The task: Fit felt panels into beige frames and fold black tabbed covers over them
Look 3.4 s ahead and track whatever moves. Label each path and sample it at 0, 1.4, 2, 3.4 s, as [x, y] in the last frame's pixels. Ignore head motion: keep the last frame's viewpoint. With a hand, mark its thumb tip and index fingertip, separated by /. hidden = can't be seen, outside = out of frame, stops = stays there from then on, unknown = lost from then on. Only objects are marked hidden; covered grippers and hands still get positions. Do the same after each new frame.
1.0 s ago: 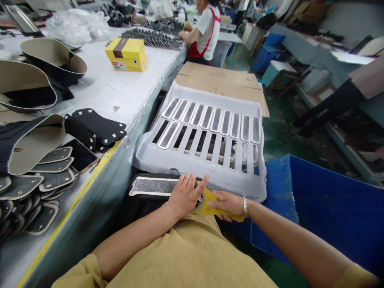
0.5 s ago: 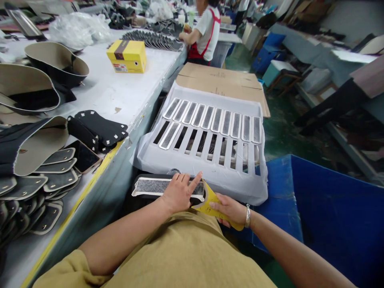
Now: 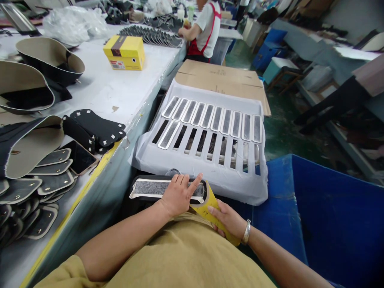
yellow forked plastic tool: [213, 211] [210, 207] [208, 208] [232, 207]
left hand: [189, 195]/[202, 174] [189, 192]/[202, 175] [202, 215]/[198, 174] [199, 209]/[198, 179]
right hand: [207, 207]/[207, 209] [205, 205]/[204, 206] [204, 205]/[200, 204] [222, 205]/[222, 212]

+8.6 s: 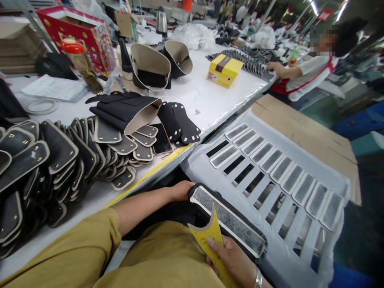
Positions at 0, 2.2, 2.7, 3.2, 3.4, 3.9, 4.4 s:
yellow forked plastic tool: [212, 244] [184, 207] [184, 206] [188, 202] [190, 202] [187, 212] [190, 220]
black bag body with grey felt panel: [227, 224] [225, 224] [227, 222] [229, 220] [231, 218] [234, 222] [234, 230]
right hand: [208, 234]/[209, 251] [188, 194]/[176, 202] [190, 196]/[177, 203] [192, 195]/[180, 203] [193, 194]/[181, 202] [193, 199]/[180, 206] [198, 205]/[184, 213]

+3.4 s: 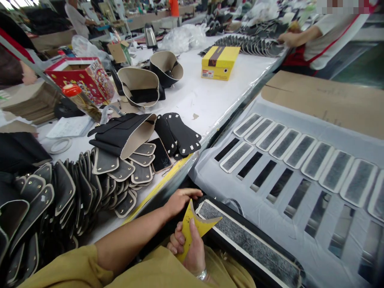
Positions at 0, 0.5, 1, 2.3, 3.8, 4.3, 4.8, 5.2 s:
yellow forked plastic tool: [190, 228] [188, 241] [193, 251] [216, 190] [200, 195] [207, 195] [196, 200] [256, 213]
black bag body with grey felt panel: [246, 245] [248, 254] [251, 264] [220, 259] [205, 248] [198, 249] [230, 259] [217, 251]
left hand: [198, 197]/[204, 194] [201, 190]/[215, 204] [212, 205]/[210, 213] [193, 212]/[201, 199] [189, 217]/[198, 203] [190, 218]/[199, 205] [187, 221]/[197, 202] [189, 211]/[198, 203]
right hand: [193, 219]/[181, 228] [194, 223]/[181, 232] [200, 231]/[186, 242] [207, 184]/[202, 190] [191, 187]/[188, 194] [198, 189]/[194, 195] [184, 196]/[184, 199] [244, 198]/[239, 204]

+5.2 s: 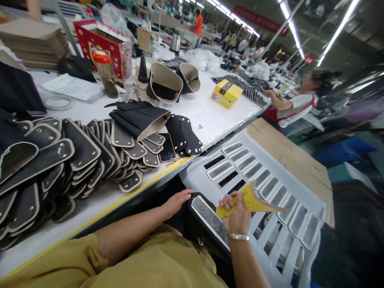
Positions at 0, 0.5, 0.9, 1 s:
yellow forked plastic tool: [246, 202] [228, 189] [217, 182] [211, 185]
black bag body with grey felt panel: [210, 227] [210, 230] [204, 230] [202, 230]
left hand: [193, 197]/[199, 193] [200, 199]/[204, 194] [194, 201]/[200, 193] [195, 202]/[202, 195]
right hand: [240, 191]/[234, 196] [222, 183]/[216, 187] [213, 178]/[206, 183] [206, 178]/[201, 184]

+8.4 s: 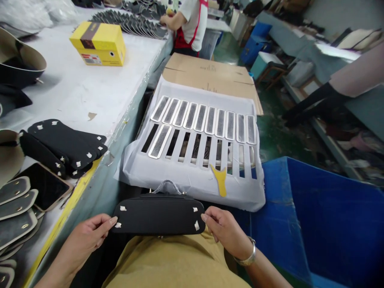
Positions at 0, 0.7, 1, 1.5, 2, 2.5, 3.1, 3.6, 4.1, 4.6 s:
black oval cover with white tabs: [158, 216] [161, 218] [163, 219] [162, 219] [162, 218] [160, 219] [161, 217] [164, 221] [152, 218] [147, 215]
left hand: [118, 218]/[110, 229] [121, 222]/[108, 231] [175, 232]/[172, 221] [187, 234]/[193, 217] [189, 234]/[197, 214] [190, 235]/[197, 216] [190, 234]/[197, 215] [186, 242]/[192, 214] [107, 213]/[105, 223] [108, 218]/[105, 228]
right hand: [203, 215]/[208, 226] [203, 216]/[209, 225] [203, 216]/[209, 225] [203, 217]/[209, 227] [204, 213]/[210, 222] [211, 216]/[212, 228] [204, 220]/[210, 230] [202, 216]/[206, 210] [150, 236]/[150, 200] [148, 231]/[148, 201]

